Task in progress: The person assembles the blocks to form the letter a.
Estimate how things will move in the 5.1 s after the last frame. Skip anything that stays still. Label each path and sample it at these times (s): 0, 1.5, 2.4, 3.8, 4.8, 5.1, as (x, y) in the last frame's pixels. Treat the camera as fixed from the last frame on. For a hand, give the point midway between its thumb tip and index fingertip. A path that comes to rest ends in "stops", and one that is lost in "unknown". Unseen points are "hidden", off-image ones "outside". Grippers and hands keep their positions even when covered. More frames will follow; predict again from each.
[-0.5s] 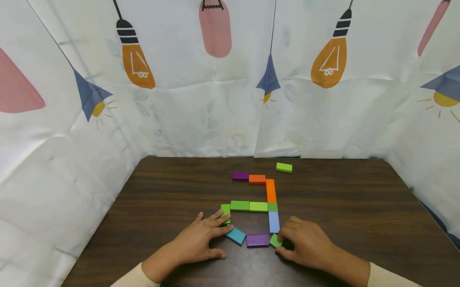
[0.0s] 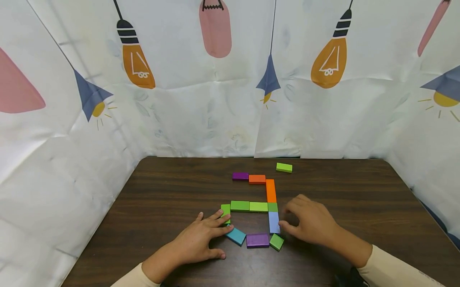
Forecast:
lime green rectangular block: (284, 167) (285, 167) (295, 172) (297, 215) (294, 250) (292, 252)
right hand: (277, 222) (282, 172) (292, 176) (293, 223) (290, 260) (288, 264)

